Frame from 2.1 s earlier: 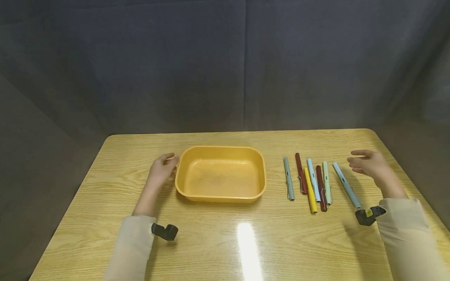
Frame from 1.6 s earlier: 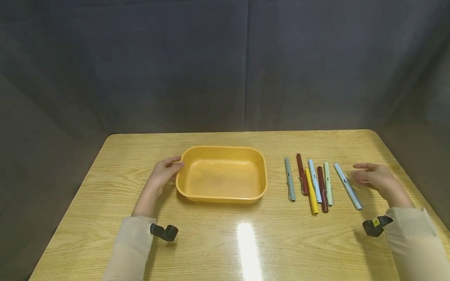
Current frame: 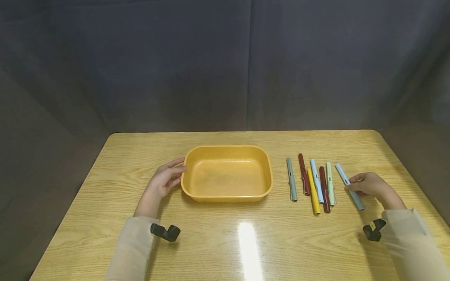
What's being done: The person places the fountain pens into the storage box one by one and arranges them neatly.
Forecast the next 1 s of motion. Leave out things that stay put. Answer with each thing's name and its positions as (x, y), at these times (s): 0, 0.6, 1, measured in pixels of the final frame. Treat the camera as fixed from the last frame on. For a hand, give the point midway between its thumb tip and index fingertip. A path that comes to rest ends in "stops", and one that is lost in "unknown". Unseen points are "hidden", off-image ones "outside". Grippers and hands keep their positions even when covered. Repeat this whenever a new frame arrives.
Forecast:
light blue fountain pen: (351, 184) (352, 180) (346, 168)

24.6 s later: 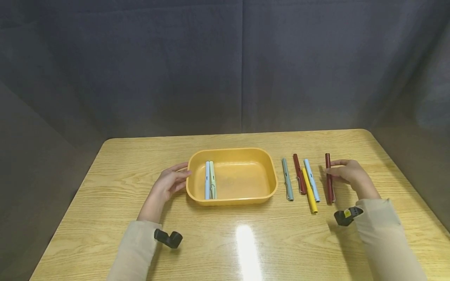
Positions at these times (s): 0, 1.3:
dark red fountain pen: (329, 178) (311, 155)
right hand: (323, 166) (305, 146)

